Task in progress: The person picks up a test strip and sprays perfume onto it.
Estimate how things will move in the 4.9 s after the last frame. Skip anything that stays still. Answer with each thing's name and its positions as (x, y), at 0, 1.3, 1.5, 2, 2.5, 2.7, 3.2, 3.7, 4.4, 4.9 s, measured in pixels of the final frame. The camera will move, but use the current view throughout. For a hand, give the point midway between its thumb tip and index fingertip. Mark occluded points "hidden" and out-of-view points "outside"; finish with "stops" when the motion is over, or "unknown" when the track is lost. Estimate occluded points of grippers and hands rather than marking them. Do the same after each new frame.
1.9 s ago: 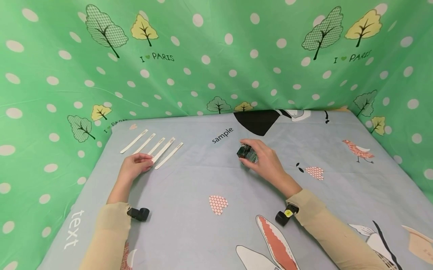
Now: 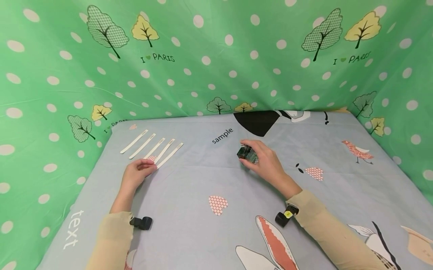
white paper test strip: (170, 155) (174, 157) (174, 156) (178, 153) (184, 150) (187, 149) (194, 149) (199, 149) (205, 149) (207, 150)
left hand: (150, 166) (152, 168) (153, 167) (157, 164) (164, 161) (167, 160) (174, 160) (180, 159) (185, 160) (187, 161)

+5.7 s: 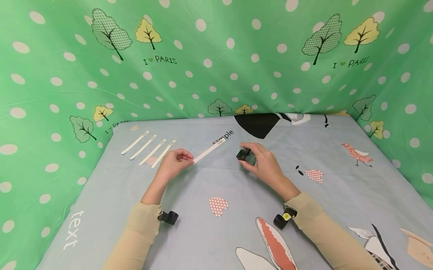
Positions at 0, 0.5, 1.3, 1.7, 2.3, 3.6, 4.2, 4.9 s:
white paper test strip: (209, 151) (202, 151) (192, 149) (188, 150) (182, 150) (173, 154) stops
green glass perfume bottle: (247, 157) (248, 157) (248, 157) (248, 157) (248, 157) (246, 153) (246, 151) (248, 146)
left hand: (189, 162) (183, 161) (173, 161) (169, 161) (164, 162) (158, 166) stops
right hand: (238, 153) (238, 154) (239, 154) (239, 154) (239, 153) (237, 149) (237, 147) (240, 140)

